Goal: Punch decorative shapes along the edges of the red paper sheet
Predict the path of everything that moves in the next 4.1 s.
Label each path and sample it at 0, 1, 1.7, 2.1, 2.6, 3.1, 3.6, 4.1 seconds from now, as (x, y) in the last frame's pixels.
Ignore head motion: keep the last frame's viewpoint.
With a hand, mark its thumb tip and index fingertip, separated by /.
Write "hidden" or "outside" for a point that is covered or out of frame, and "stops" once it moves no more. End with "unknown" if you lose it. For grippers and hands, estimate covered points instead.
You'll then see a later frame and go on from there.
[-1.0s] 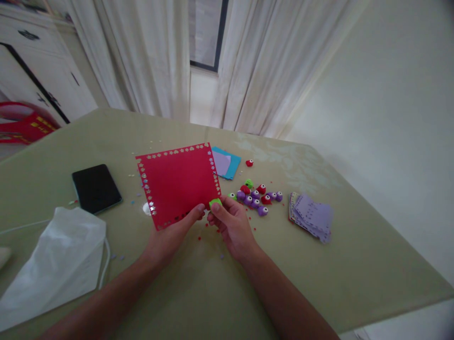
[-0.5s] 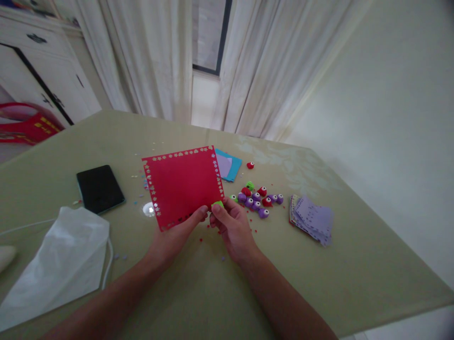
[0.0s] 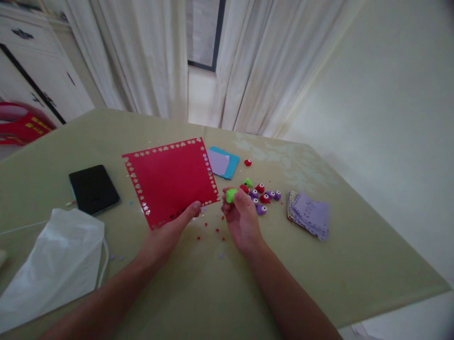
red paper sheet with punched edges: (172, 182) (211, 201) (184, 176) (183, 177) (185, 178) (187, 180) (180, 176) hidden
small green craft punch: (231, 195) (242, 194) (212, 211) (213, 209) (217, 203) (219, 202) (232, 193) (240, 193)
right hand: (233, 192)/(225, 193) (237, 193)/(236, 189) (199, 218)/(198, 206) (198, 219)/(199, 208) (212, 203)/(209, 203) (213, 200)/(211, 203) (234, 191)/(226, 193) (237, 194)/(232, 190)

